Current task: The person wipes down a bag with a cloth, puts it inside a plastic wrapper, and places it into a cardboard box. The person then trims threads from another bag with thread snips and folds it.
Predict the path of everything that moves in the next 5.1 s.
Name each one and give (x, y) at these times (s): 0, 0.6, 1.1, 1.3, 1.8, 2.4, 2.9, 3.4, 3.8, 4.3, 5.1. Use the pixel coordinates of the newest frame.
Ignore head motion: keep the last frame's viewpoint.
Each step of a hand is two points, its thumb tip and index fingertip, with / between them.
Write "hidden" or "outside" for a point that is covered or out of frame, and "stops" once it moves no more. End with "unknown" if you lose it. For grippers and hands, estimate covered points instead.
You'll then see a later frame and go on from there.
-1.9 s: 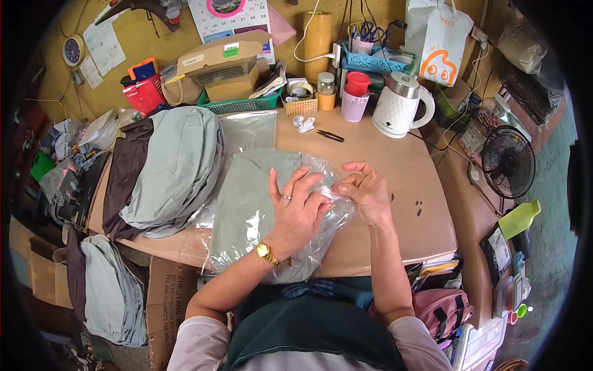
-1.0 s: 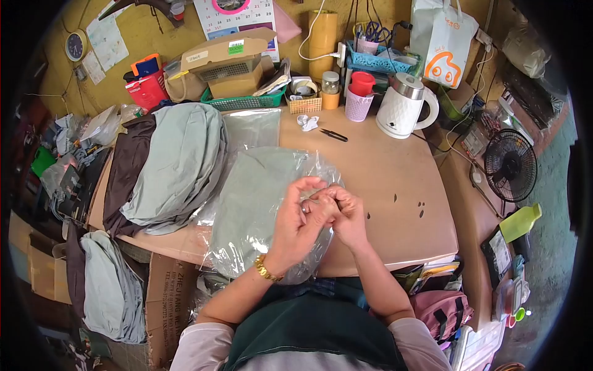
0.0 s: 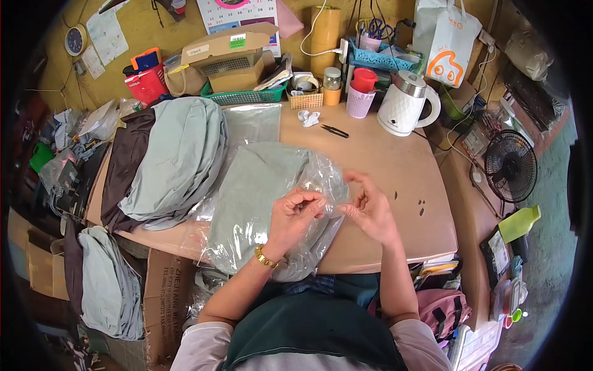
pale green bag in clear plastic wrapper: (269, 209) (267, 208) (266, 208) (266, 208) (267, 208) (271, 208) (279, 206) (349, 165) (332, 208) stops
left hand: (323, 204)/(325, 200) (316, 198)/(317, 195) (325, 207)/(321, 207) (329, 210)/(328, 206) (326, 218)/(323, 204) (332, 210)/(331, 205) (357, 158)/(352, 136) (236, 161)/(225, 145) (261, 188)/(256, 189) (233, 204)/(239, 215) (222, 224)/(220, 224)
right hand: (347, 201)/(347, 196) (338, 201)/(336, 193) (332, 206)/(333, 203) (330, 200)/(332, 198) (338, 209)/(338, 208) (342, 205)/(342, 212) (374, 179)/(366, 176) (415, 190)/(423, 175) (354, 165)/(355, 154) (350, 166)/(354, 151) (349, 162)/(356, 149)

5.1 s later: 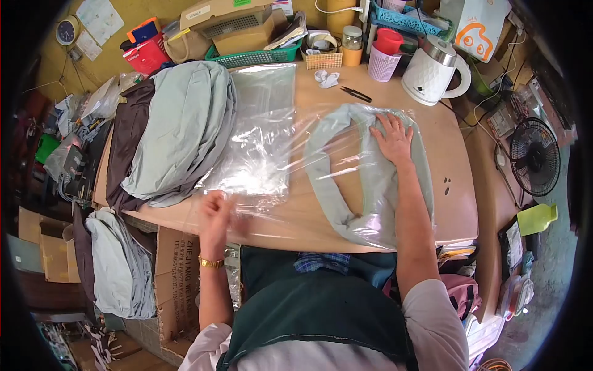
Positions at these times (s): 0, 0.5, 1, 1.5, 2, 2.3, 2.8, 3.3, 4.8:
pale green bag in clear plastic wrapper: (354, 176) (353, 179) (354, 180) (369, 176) (155, 268) (183, 258) (231, 253) (226, 254) (250, 259)
left hand: (230, 200)/(228, 200) (302, 161)/(291, 138) (287, 162)/(276, 140) (239, 199)/(228, 178) (141, 328)/(136, 324) (186, 306)/(189, 301) (240, 282)/(240, 284) (220, 252)/(220, 251) (256, 280)/(240, 279)
right hand: (372, 130)/(380, 115) (346, 144)/(348, 124) (367, 127)/(362, 117) (412, 187)/(409, 170) (142, 237)/(135, 237) (177, 240)/(172, 241) (221, 244)/(216, 241) (196, 236)/(184, 229) (191, 239)/(182, 234)

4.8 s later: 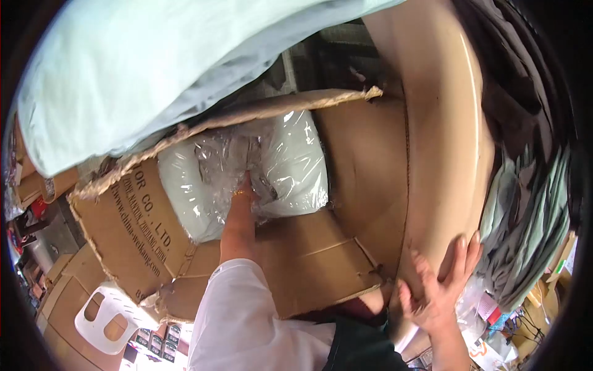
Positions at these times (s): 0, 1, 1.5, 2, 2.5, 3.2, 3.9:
pale green bag in clear plastic wrapper: (278, 165) (273, 166) (271, 165) (291, 203) stops
pale green bag with brown lining: (533, 176) (533, 176) (533, 176) (533, 176) (545, 185) (422, 308) (414, 326)
black thread snips: (475, 302) (475, 302) (475, 302) (475, 302) (475, 302) (438, 370) (457, 328)
left hand: (261, 199)/(246, 169) (252, 196)/(227, 170) (246, 190)/(228, 174) (270, 194)/(268, 180) (519, 307)/(533, 291) (388, 368)/(405, 361) outside
right hand: (408, 281)/(415, 256) (410, 278)/(413, 260) (411, 279)/(412, 260) (400, 305)/(410, 286) (469, 304)/(478, 304) outside/(447, 370) (456, 333)/(463, 331)

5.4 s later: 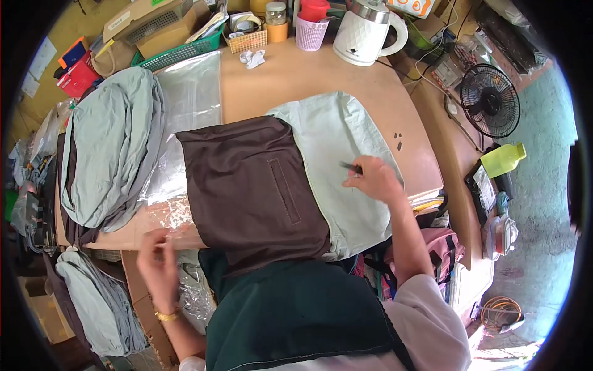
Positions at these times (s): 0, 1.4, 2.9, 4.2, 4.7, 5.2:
black thread snips: (352, 168) (357, 150) (338, 145) (339, 137) (320, 152) (323, 147)
left hand: (171, 241)/(167, 233) (126, 259)/(113, 247) (312, 165)/(302, 157) (305, 167)/(302, 163) (295, 148)/(291, 154) (304, 163)/(302, 144)
right hand: (348, 178)/(357, 173) (347, 150)/(353, 152) (331, 148)/(337, 141) (323, 143)/(325, 145) (313, 154)/(314, 150) (316, 150)/(317, 149)

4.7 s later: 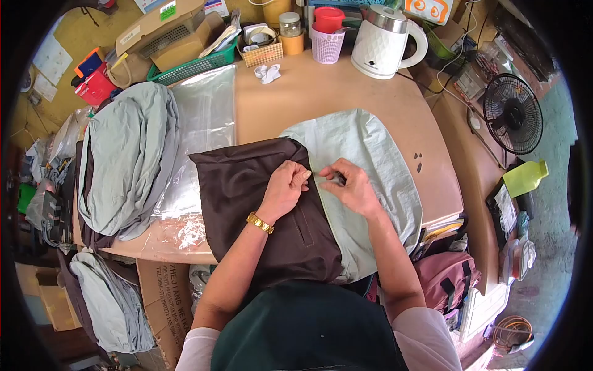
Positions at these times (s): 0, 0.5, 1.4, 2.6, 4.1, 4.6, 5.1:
pale green bag with brown lining: (310, 199) (309, 200) (310, 199) (319, 198) (320, 218) (321, 221) (327, 216)
black thread snips: (334, 177) (338, 171) (340, 180) (360, 173) (294, 183) (303, 173) (303, 186)
left hand: (308, 171)/(304, 177) (317, 189)/(315, 169) (314, 184)/(310, 186) (298, 233)/(299, 199) (196, 184)/(206, 186) (185, 190)/(189, 179) (197, 175)/(206, 168)
right hand: (327, 179)/(328, 173) (330, 173)/(332, 172) (339, 184)/(338, 171) (363, 178)/(355, 160) (272, 184)/(283, 187) (281, 171)/(294, 180) (284, 183)/(295, 190)

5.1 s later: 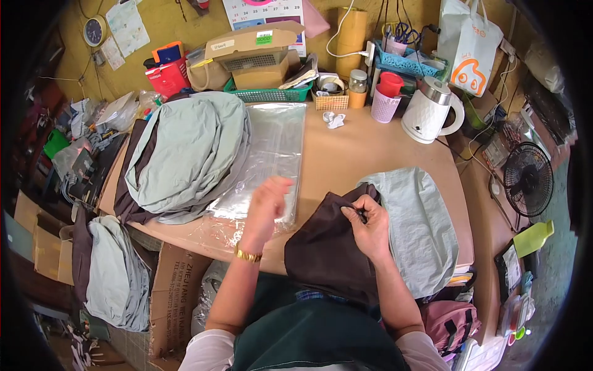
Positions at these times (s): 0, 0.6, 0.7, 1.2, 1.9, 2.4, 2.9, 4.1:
black thread snips: (359, 213) (349, 206) (347, 209) (382, 182) (343, 217) (332, 210) (336, 207) (350, 213)
left hand: (280, 184)/(289, 181) (329, 213)/(315, 185) (328, 219)/(317, 188) (326, 215)/(327, 209) (308, 208)/(313, 210) (304, 200)/(313, 207) (309, 203)/(313, 210) (326, 217)/(313, 190)
right hand: (345, 208)/(353, 215) (336, 212)/(335, 198) (334, 215)/(332, 204) (368, 177)/(367, 184) (336, 219)/(339, 213) (340, 220)/(345, 205) (339, 216)/(346, 218) (338, 219)/(343, 208)

